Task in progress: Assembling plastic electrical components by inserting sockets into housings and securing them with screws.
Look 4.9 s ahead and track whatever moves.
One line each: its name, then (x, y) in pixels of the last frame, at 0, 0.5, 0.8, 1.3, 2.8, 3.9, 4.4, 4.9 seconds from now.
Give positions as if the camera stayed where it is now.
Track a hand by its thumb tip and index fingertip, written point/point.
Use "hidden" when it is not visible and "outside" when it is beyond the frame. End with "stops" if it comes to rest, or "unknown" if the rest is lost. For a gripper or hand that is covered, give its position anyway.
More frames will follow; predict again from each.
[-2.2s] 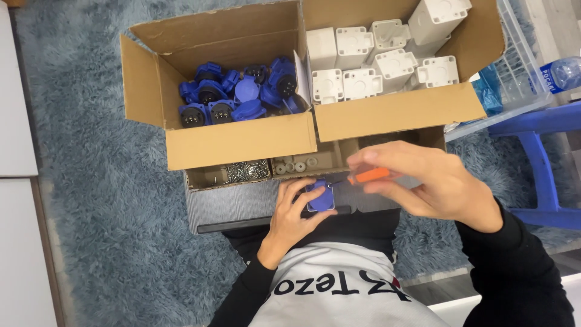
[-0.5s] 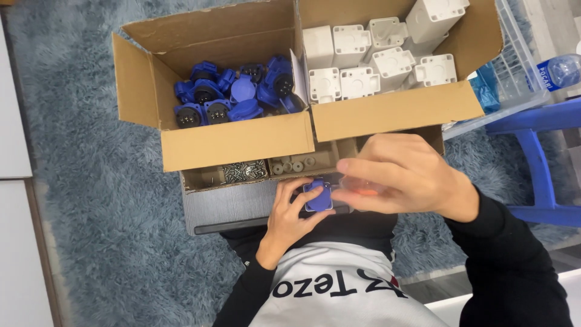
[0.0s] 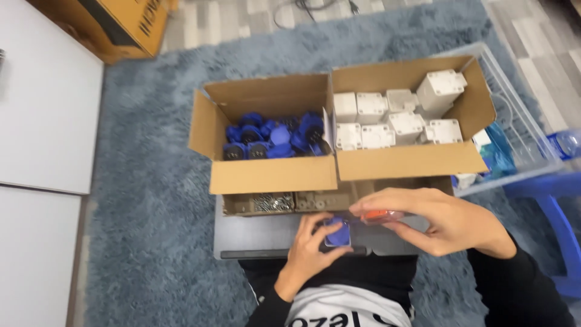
orange-handled screwdriver: (370, 216) (367, 218) (367, 210) (364, 217) (367, 221) (361, 213) (368, 220) (335, 222)
right hand: (389, 222)/(359, 207) (356, 232)/(357, 197) (372, 223)/(358, 185) (356, 224)/(354, 200) (379, 229)/(358, 193) (366, 229)/(356, 199) (368, 234)/(379, 208) (352, 234)/(366, 217)

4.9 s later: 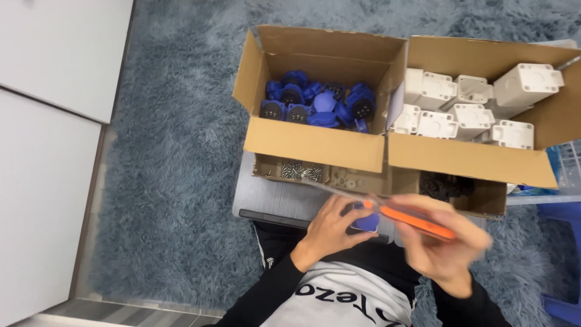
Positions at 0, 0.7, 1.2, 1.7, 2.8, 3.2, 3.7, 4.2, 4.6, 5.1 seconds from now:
orange-handled screwdriver: (386, 210) (340, 182) (386, 211) (423, 217) (453, 208) (455, 206) (476, 216) (482, 238) (481, 219) (448, 210)
small metal screw: hidden hidden (303, 174) (314, 178) (326, 180) (331, 183) (349, 210) (398, 231) (409, 211) (405, 203)
left hand: (376, 235)/(370, 213) (373, 232)/(367, 211) (353, 238)/(340, 216) (319, 180)/(314, 174) (323, 182)/(318, 177) (328, 185)/(324, 184) (346, 213)/(342, 212) (355, 237)/(374, 231) (372, 229)/(376, 212) (379, 236)/(369, 213)
right hand: (400, 225)/(426, 212) (339, 189)/(351, 182) (403, 224)/(431, 220) (457, 233)/(489, 229) (496, 219)/(519, 212) (497, 219)/(528, 206) (513, 226)/(550, 202) (506, 249)/(558, 227) (490, 229)/(541, 205) (448, 220)/(482, 192)

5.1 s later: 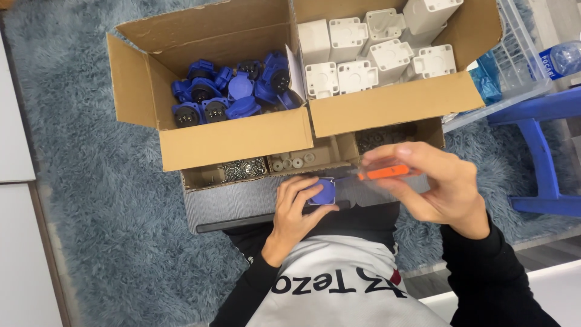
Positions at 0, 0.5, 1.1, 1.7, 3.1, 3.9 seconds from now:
orange-handled screwdriver: (374, 174) (366, 165) (363, 164) (359, 167) (356, 181) (356, 178)
right hand: (381, 182)/(397, 149) (353, 177)/(366, 138) (374, 172)/(348, 135) (338, 160)/(348, 144) (355, 190)/(340, 164) (369, 183)/(337, 169)

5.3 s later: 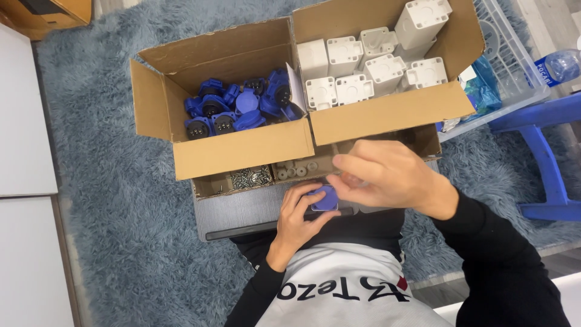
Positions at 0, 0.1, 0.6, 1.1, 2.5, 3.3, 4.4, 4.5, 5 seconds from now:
orange-handled screwdriver: (350, 181) (351, 183) (352, 187) (352, 188) (358, 181) (395, 182) (300, 177) (319, 179) (369, 166)
small metal screw: hidden hidden hidden hidden hidden hidden (228, 181) (236, 184) (268, 179)
left hand: (338, 211)/(325, 194) (338, 211)/(324, 194) (340, 211)/(326, 195) (342, 211)/(327, 195) (341, 216)/(324, 199) (339, 216)/(323, 200) (337, 215)/(322, 200) (337, 223)/(320, 206) (264, 196)/(251, 176)
right hand: (335, 173)/(328, 161) (334, 179)/(327, 159) (348, 192)/(333, 179) (345, 196)/(347, 173) (357, 192)/(365, 158) (435, 188)/(412, 167) (316, 182)/(330, 168) (342, 182)/(358, 169) (407, 164)/(425, 148)

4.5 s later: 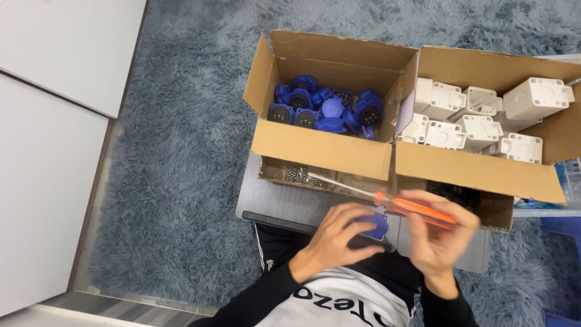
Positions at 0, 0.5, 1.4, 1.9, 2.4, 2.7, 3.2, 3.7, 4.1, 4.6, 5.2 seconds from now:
orange-handled screwdriver: (390, 202) (438, 210) (451, 214) (456, 218) (502, 250) (505, 253) (485, 228) (463, 221) (470, 224) (472, 217) (470, 223)
blue socket in white housing: (374, 225) (372, 225) (372, 225) (372, 225) (372, 225) (377, 224) (383, 226) stops
small metal screw: (308, 174) (331, 182) (341, 186) (345, 196) (373, 241) (407, 239) (419, 216) (427, 215) (425, 217) (436, 216) hidden
left hand: (382, 250)/(373, 227) (336, 195)/(333, 172) (341, 188)/(339, 186) (344, 200)/(343, 197) (376, 263)/(385, 228) (357, 238)/(385, 237) (390, 245)/(388, 213) (392, 249)/(385, 213) stops
right hand: (413, 213)/(438, 207) (481, 222)/(507, 214) (493, 227)/(521, 219) (499, 232)/(529, 221) (544, 258)/outside (537, 267)/outside (503, 243)/(547, 219) (468, 237)/(481, 211) (444, 213)/(480, 197) (469, 232)/(486, 200) (453, 234)/(475, 203)

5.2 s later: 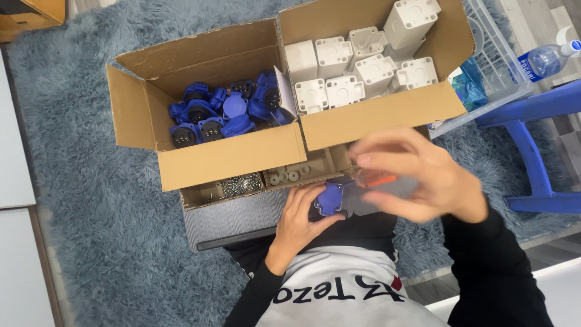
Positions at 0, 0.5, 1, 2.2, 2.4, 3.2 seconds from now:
right hand: (365, 194)/(362, 161) (363, 186)/(362, 157) (379, 189)/(361, 155) (380, 203)/(358, 179) (365, 201)/(358, 177) (385, 199)/(358, 176)

